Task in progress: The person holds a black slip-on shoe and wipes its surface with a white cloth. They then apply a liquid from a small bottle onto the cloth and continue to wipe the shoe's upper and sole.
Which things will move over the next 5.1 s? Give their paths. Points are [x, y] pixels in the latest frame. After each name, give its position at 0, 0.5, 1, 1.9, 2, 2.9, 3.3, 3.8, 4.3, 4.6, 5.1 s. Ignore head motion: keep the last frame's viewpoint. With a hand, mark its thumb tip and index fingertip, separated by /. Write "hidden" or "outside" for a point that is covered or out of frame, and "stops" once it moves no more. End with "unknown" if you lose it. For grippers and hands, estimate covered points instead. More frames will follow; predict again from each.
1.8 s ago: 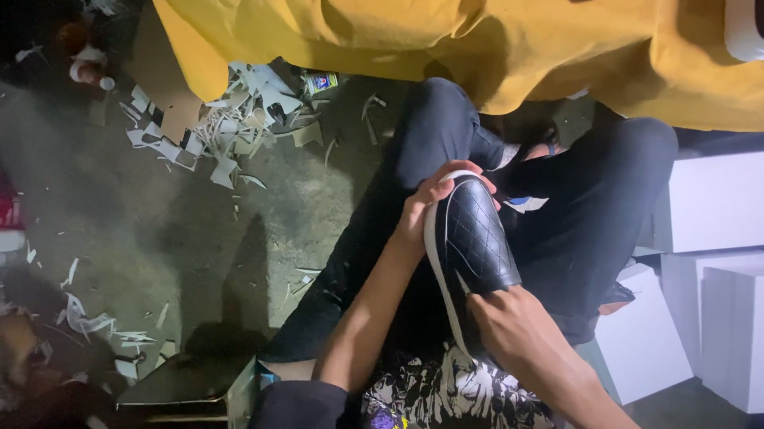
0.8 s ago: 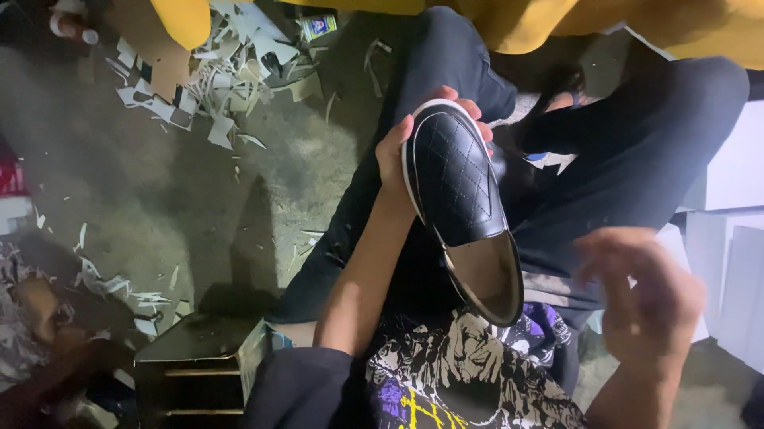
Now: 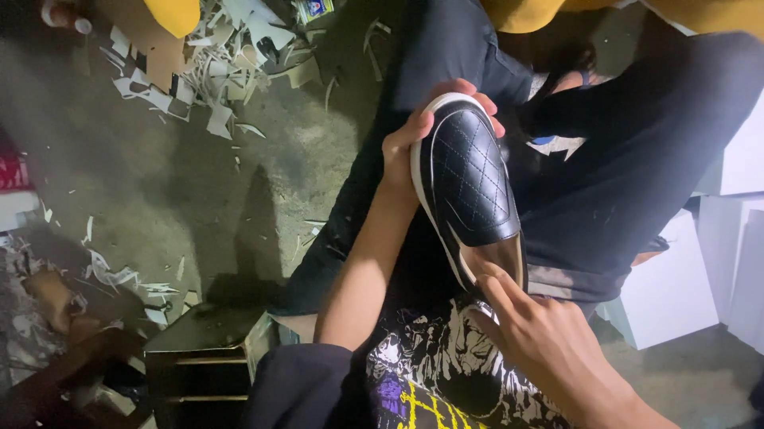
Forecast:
black quilted slip-on shoe: [473, 205] [479, 208] [484, 220] [540, 193] [544, 192] [475, 160] [468, 147] [520, 114] stops
small white and beige cloth: hidden hidden hidden outside outside outside outside [584, 90] [575, 125] [621, 91] [650, 120]
left hand: [430, 116]/[471, 94] [438, 117]/[478, 96] [424, 123]/[470, 102] [488, 158]/[449, 92] [489, 165]/[456, 89] [448, 121]/[440, 110] [452, 109]/[443, 79] [535, 133]/[543, 64] [559, 155]/[560, 130] [610, 94]/[622, 109] [632, 143]/[645, 120]
right hand: [472, 320]/[483, 276] [474, 334]/[489, 292] [472, 334]/[472, 294] [509, 278]/[569, 234] [522, 283]/[585, 242] outside outside [597, 72]/[581, 69] [582, 170]/[610, 120] [656, 162]/[652, 151] [645, 153]/[653, 101]

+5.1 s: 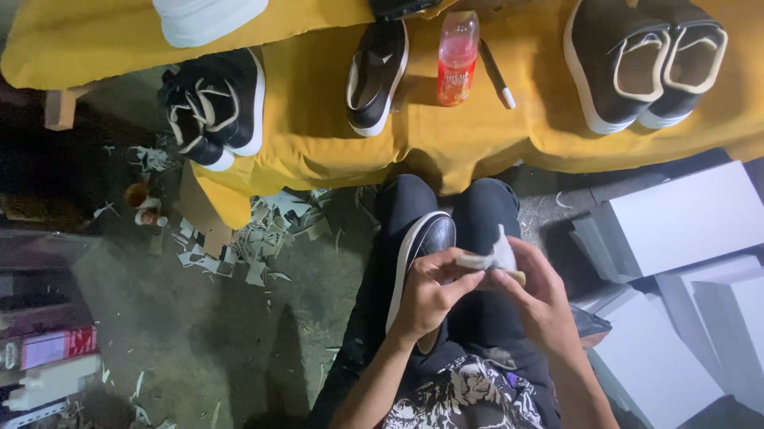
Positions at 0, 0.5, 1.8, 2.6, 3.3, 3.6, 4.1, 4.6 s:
small white and beige cloth: [492, 259] [482, 246] [472, 257] [464, 268] [443, 269] [441, 262] [436, 259] [432, 265]
left hand: [481, 273]/[486, 260] [473, 272]/[470, 244] [453, 254]/[452, 250] [445, 292]/[431, 261] [430, 284]/[420, 254] [443, 301]/[415, 243] [448, 296]/[408, 233] [434, 282]/[401, 232]
right hand: [499, 274]/[499, 245] [496, 259]/[499, 231] [489, 263]/[482, 259] [476, 291]/[478, 272] [463, 304]/[465, 301] [461, 309]/[464, 284] [473, 307]/[477, 297] [466, 319]/[467, 313]

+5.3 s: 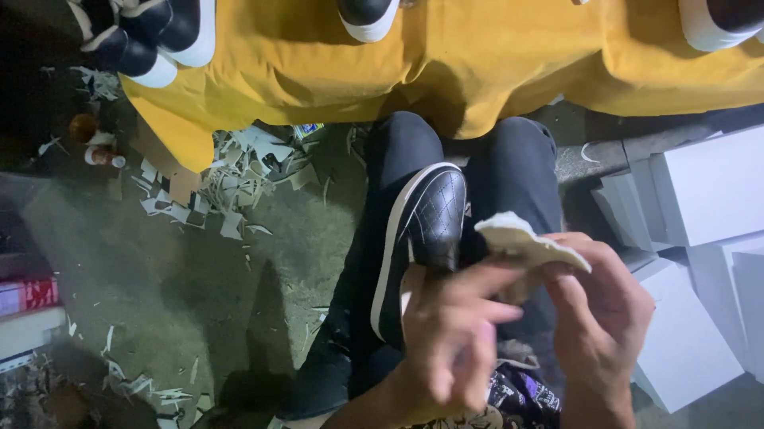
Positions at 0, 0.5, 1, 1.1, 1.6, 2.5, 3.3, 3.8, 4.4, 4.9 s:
small white and beige cloth: [525, 248] [508, 270] [490, 243] [486, 242] [469, 259] [464, 251] [473, 273] [475, 272] [473, 259] [463, 257]
left hand: [479, 318]/[493, 304] [481, 282]/[487, 263] [469, 264]/[461, 258] [464, 262]/[451, 257] [460, 287]/[460, 266] [452, 288]/[439, 284] [460, 309]/[458, 280] [451, 295]/[435, 295] [453, 293]/[448, 269] [452, 292]/[439, 262]
right hand: [552, 268]/[542, 247] [549, 282]/[549, 274] [536, 269]/[544, 250] [530, 268]/[551, 245] [512, 290]/[509, 271] [508, 276]/[528, 257] [505, 297]/[502, 283] [504, 284]/[525, 278] [509, 283]/[531, 238] [509, 279]/[519, 263]

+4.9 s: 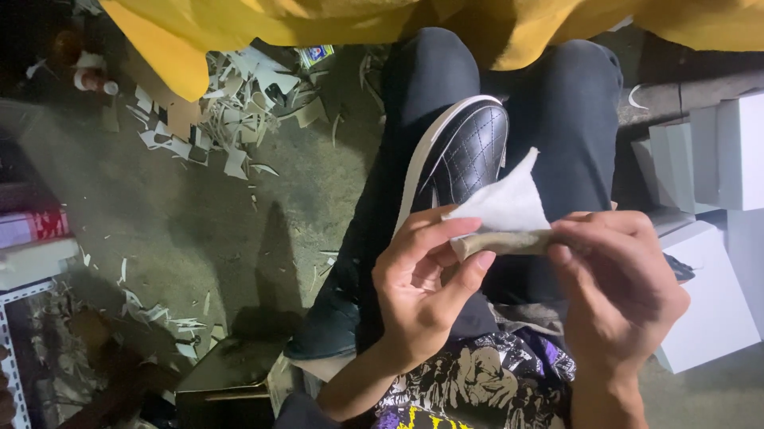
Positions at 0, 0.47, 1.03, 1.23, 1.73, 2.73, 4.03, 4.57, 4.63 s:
small white and beige cloth: [501, 220] [505, 233] [510, 245] [513, 257] [513, 264] [545, 333] [562, 150] outside outside
left hand: [486, 261]/[474, 226] [474, 259]/[461, 244] [491, 295]/[470, 248] [511, 293]/[483, 256] [480, 268]/[454, 276] [510, 330]/[517, 222] [547, 129]/[527, 144] outside outside
right hand: [553, 249]/[569, 230] [542, 246]/[582, 235] [543, 259]/[544, 248] [551, 255]/[535, 250] [542, 274]/[557, 223] [547, 331]/[516, 313] [551, 165]/[568, 143] outside outside

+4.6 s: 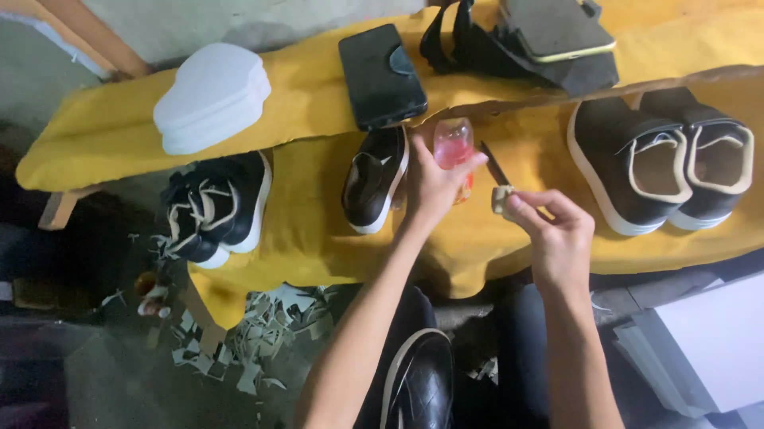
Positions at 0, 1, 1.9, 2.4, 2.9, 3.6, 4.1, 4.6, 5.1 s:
black quilted slip-on shoe: [418, 403] [418, 403] [418, 403] [418, 403] [418, 403] [418, 403] [418, 403] [434, 416] [452, 418]
small white and beige cloth: [504, 200] [498, 215] [499, 216] [502, 219] [495, 221] [509, 218] [499, 212] [442, 236] [548, 370]
plastic bottle with red label and yellow cap: [454, 153] [408, 213] [411, 214] [413, 225] [409, 213] [448, 153] hidden hidden hidden
left hand: [483, 158]/[432, 130] [435, 231]/[464, 195] [438, 231]/[465, 197] [441, 239]/[466, 208] [437, 228]/[462, 191] [476, 160]/[436, 125] [438, 195]/[414, 182] outside outside/[482, 427]
right hand: [508, 200]/[517, 194] [492, 216]/[499, 205] [496, 219]/[501, 206] [502, 221]/[506, 209] [499, 220]/[503, 207] [518, 217]/[524, 211] [506, 213]/[507, 202] [449, 234]/[448, 232] [539, 377]/[543, 359]

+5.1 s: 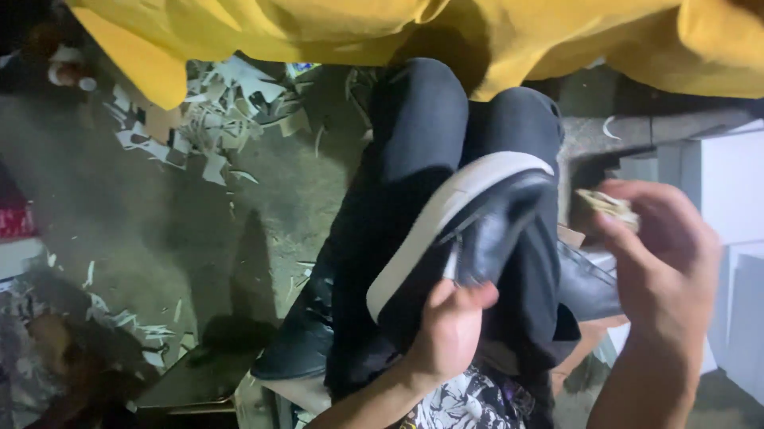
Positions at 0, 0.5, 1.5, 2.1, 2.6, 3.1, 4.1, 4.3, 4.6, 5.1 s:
black quilted slip-on shoe: [460, 244] [496, 244] [491, 231] [492, 227] [488, 227] [503, 239] [511, 197] [509, 197] [507, 206] [511, 209]
small white and beige cloth: [609, 209] [589, 233] [591, 218] [509, 244] [502, 257] [640, 293] [581, 180] [576, 175] [569, 185] [588, 195]
left hand: [488, 286]/[499, 258] [505, 287]/[526, 292] [468, 251]/[518, 221] [469, 250]/[532, 239] [447, 236]/[475, 264] [410, 241]/[508, 233] [452, 165]/[523, 158] [457, 171]/[521, 158] [453, 175]/[506, 160] [466, 187]/[507, 165]
right hand: [594, 215]/[605, 195] [582, 236]/[588, 231] [565, 226]/[553, 213] [532, 243]/[527, 232] [557, 244]/[559, 236] [623, 282]/[639, 284] [573, 180]/[581, 180] [578, 177]/[579, 182] [570, 180]/[571, 181] [572, 187]/[587, 187]

